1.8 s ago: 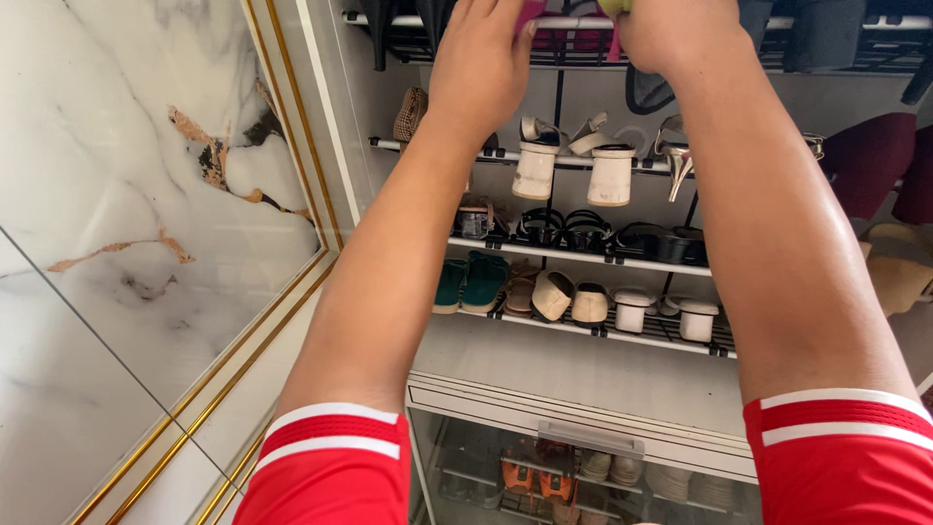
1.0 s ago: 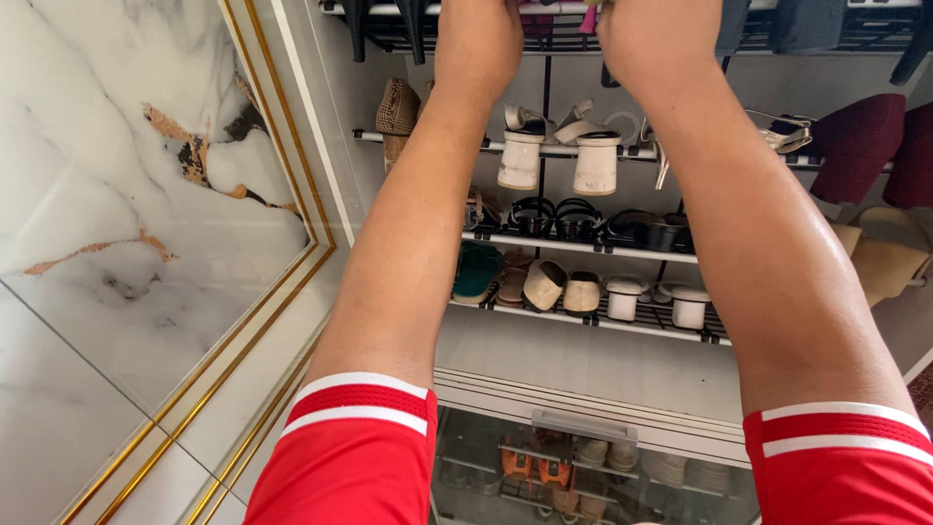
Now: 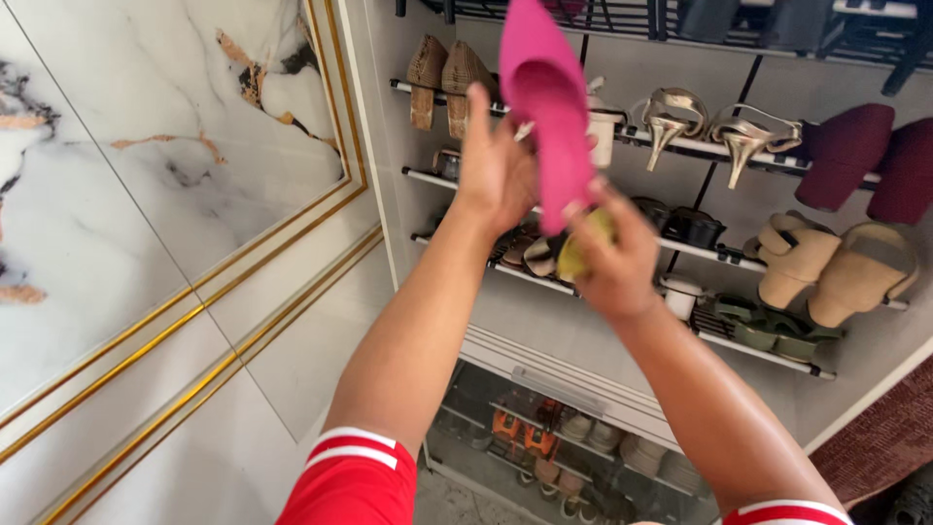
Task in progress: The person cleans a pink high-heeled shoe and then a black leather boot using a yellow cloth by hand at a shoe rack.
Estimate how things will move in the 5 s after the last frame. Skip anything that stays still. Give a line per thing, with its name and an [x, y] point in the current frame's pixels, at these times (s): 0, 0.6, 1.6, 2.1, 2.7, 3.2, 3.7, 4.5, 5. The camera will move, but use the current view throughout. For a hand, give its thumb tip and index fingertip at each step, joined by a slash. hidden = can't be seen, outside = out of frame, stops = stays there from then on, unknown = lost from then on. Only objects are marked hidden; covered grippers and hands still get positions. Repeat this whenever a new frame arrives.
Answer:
pink high-heeled shoe: [551, 114] [492, 235] [406, 242] [403, 260] [448, 285] [436, 274] [449, 289] [431, 283] [414, 274]
yellow and grey cloth: [583, 245] [509, 251] [419, 288] [461, 308] [419, 219] [417, 257] [428, 212] [434, 213] [437, 249]
left hand: [476, 90]/[550, 93] [457, 249]/[514, 236] [375, 260]/[430, 244] [358, 254]/[413, 237] [417, 264]/[439, 255] [395, 266]/[436, 247] [411, 262]/[453, 260] [392, 263]/[432, 249] [374, 260]/[419, 254]
right hand: [578, 234]/[578, 204] [523, 270]/[541, 245] [420, 309]/[419, 276] [456, 303]/[464, 289] [424, 236]/[419, 206] [435, 231]/[438, 197] [448, 218]/[450, 198] [426, 239]/[442, 226] [430, 292]/[429, 257]

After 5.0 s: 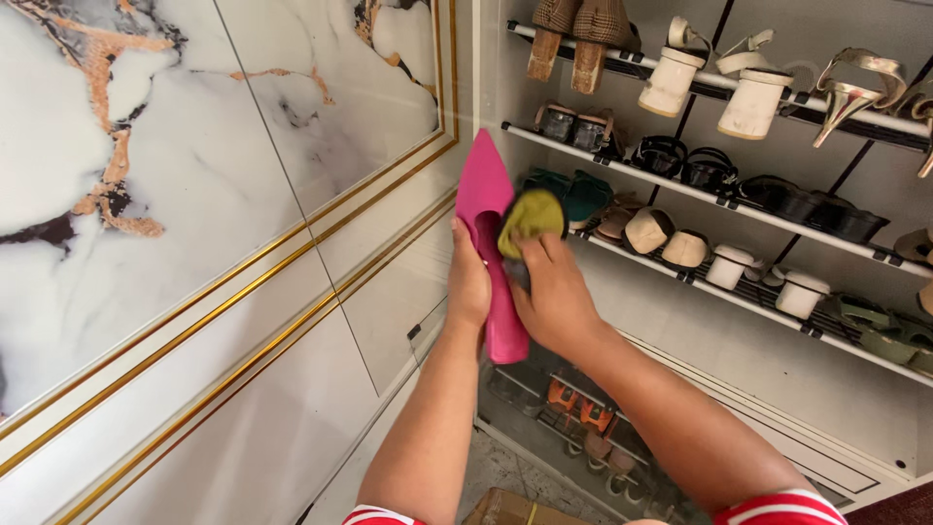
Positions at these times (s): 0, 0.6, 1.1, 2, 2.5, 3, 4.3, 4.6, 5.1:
pink high-heeled shoe: [491, 245] [500, 214] [524, 223] [510, 268] [522, 245] [510, 246] [499, 225] [501, 226] [521, 267]
yellow and grey cloth: [532, 222] [528, 203] [547, 223] [486, 194] [551, 197] [475, 218] [507, 258] [515, 258] [498, 207]
left hand: [455, 225]/[497, 224] [455, 220]/[509, 203] [484, 228]/[519, 217] [495, 244]/[507, 227] [486, 236]/[511, 223] [492, 240]/[501, 228] [459, 234]/[504, 231] [475, 233]/[507, 228] [490, 247]/[516, 228]
right hand: [516, 268]/[522, 229] [485, 244]/[486, 230] [513, 231]/[507, 224] [506, 217]/[498, 208] [558, 194]/[548, 171] [491, 245]/[485, 222] [496, 282]/[491, 248] [505, 287]/[504, 276] [502, 248]/[500, 207]

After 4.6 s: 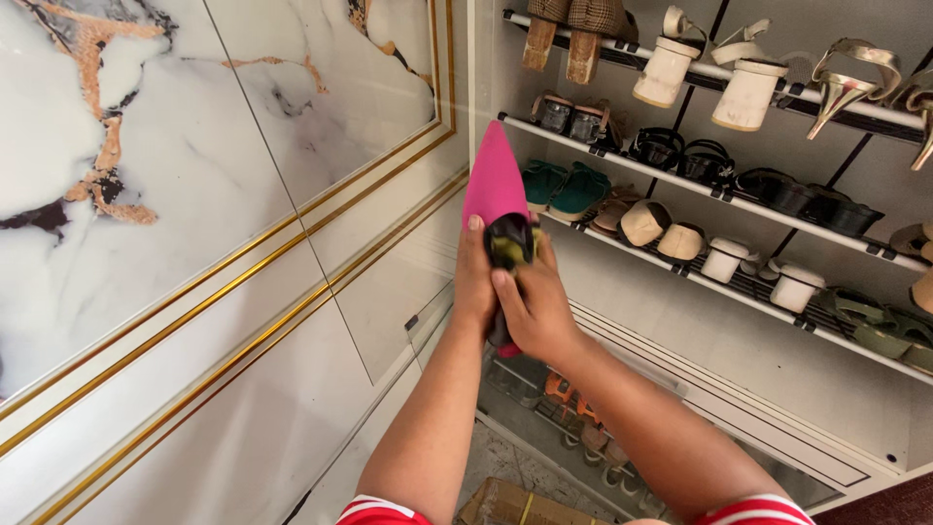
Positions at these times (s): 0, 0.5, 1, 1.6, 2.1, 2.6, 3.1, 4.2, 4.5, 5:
pink high-heeled shoe: [497, 216] [518, 257] [480, 213] [503, 196] [480, 200] [481, 207] [495, 239] [510, 236] [500, 238] [488, 234]
yellow and grey cloth: [510, 248] [493, 196] [489, 253] [501, 226] [507, 249] [525, 282] [594, 242] [504, 222] [533, 202] [516, 203]
left hand: [470, 222]/[504, 218] [486, 237]/[512, 218] [453, 226]/[492, 216] [463, 207]/[511, 201] [444, 207]/[504, 200] [455, 208]/[491, 195] [439, 204]/[455, 190] [456, 227]/[498, 206] stops
right hand: [501, 276]/[499, 266] [497, 237]/[495, 196] [492, 286]/[489, 250] [486, 235]/[492, 233] [502, 284]/[498, 256] [499, 312]/[513, 259] [585, 243]/[576, 236] [495, 256]/[494, 222] [516, 239]/[513, 204] [512, 252]/[507, 214]

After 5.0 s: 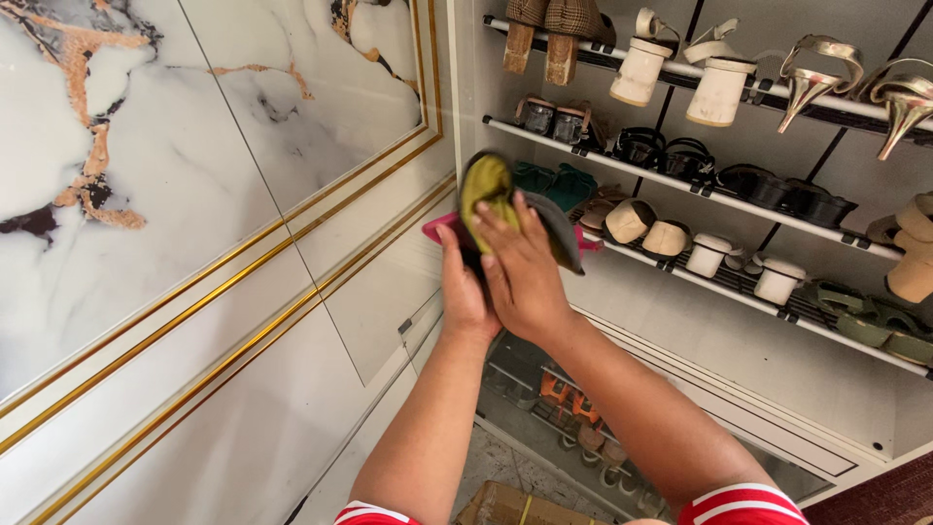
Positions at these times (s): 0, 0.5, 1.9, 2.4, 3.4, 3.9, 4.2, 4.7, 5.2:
pink high-heeled shoe: [474, 233] [482, 233] [453, 206] [478, 201] [475, 208] [524, 285] [512, 279] [493, 249] [464, 202]
yellow and grey cloth: [499, 201] [506, 225] [494, 232] [509, 231] [501, 256] [508, 177] [544, 147] [504, 184] [492, 240]
left hand: [437, 229]/[482, 204] [439, 227]/[480, 204] [439, 221]/[486, 210] [458, 214]/[505, 210] [440, 209]/[500, 196] [471, 222]/[518, 215] [476, 232]/[517, 221] [453, 214]/[501, 200] [424, 208]/[485, 199]
right hand: [496, 249]/[490, 213] [485, 259]/[479, 220] [484, 281]/[482, 256] [485, 266]/[498, 260] [503, 286]/[508, 266] [488, 229]/[492, 190] [501, 211]/[506, 190] [497, 234]/[498, 214] [488, 282]/[491, 256]

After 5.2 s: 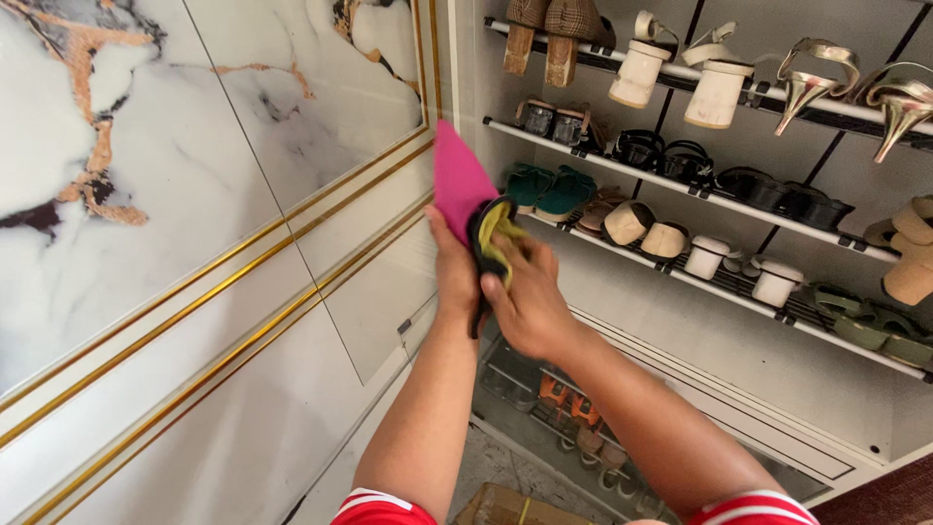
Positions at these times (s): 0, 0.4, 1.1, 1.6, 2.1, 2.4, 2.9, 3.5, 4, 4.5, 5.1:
pink high-heeled shoe: [466, 204] [498, 202] [535, 194] [502, 204] [498, 206] [517, 210] [531, 213] [558, 220] [566, 230] [582, 233] [594, 245]
yellow and grey cloth: [494, 242] [556, 260] [610, 276] [591, 264] [588, 240] [613, 249] [592, 296] [643, 220] [572, 227] [548, 264] [637, 146]
left hand: [428, 210]/[488, 201] [435, 209]/[500, 171] [489, 226]/[528, 196] [523, 215]/[542, 217] [524, 229]/[539, 211] [539, 229]/[553, 217] [520, 225]/[554, 223] [523, 216]/[570, 232] [504, 220]/[567, 233] [504, 226]/[580, 239] [541, 247]/[585, 281]
right hand: [490, 283]/[493, 257] [542, 284]/[550, 257] [617, 259]/[596, 255] [606, 290]/[603, 260] [584, 246]/[589, 220] [600, 259]/[601, 236] [593, 304]/[592, 280] [661, 213]/[667, 179] [599, 255]/[583, 220] [582, 288]/[564, 253] [643, 165]/[632, 144]

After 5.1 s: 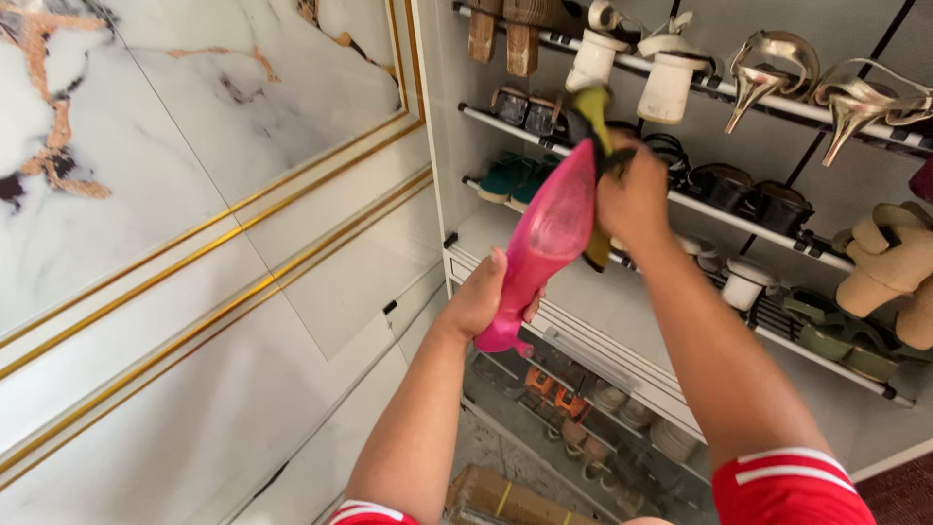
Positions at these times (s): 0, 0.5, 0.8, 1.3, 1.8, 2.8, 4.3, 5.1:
pink high-heeled shoe: [542, 245] [535, 234] [541, 238] [538, 193] [578, 190] [543, 183] [534, 196] [509, 171]
yellow and grey cloth: [595, 146] [512, 246] [548, 171] [526, 233] [595, 178] [542, 215] [543, 203] [503, 232]
left hand: [486, 244]/[536, 280] [510, 250]/[534, 277] [546, 274]/[536, 270] [532, 269]/[516, 231] [540, 292]/[522, 236] [532, 275]/[524, 233] [525, 287]/[528, 262] [469, 248]/[496, 245]
right hand: [600, 166]/[589, 144] [535, 259]/[527, 230] [541, 210]/[540, 188] [528, 239]/[552, 204] [609, 183]/[620, 171] [556, 230]/[557, 193] [536, 236]/[537, 200] [513, 264]/[509, 235]

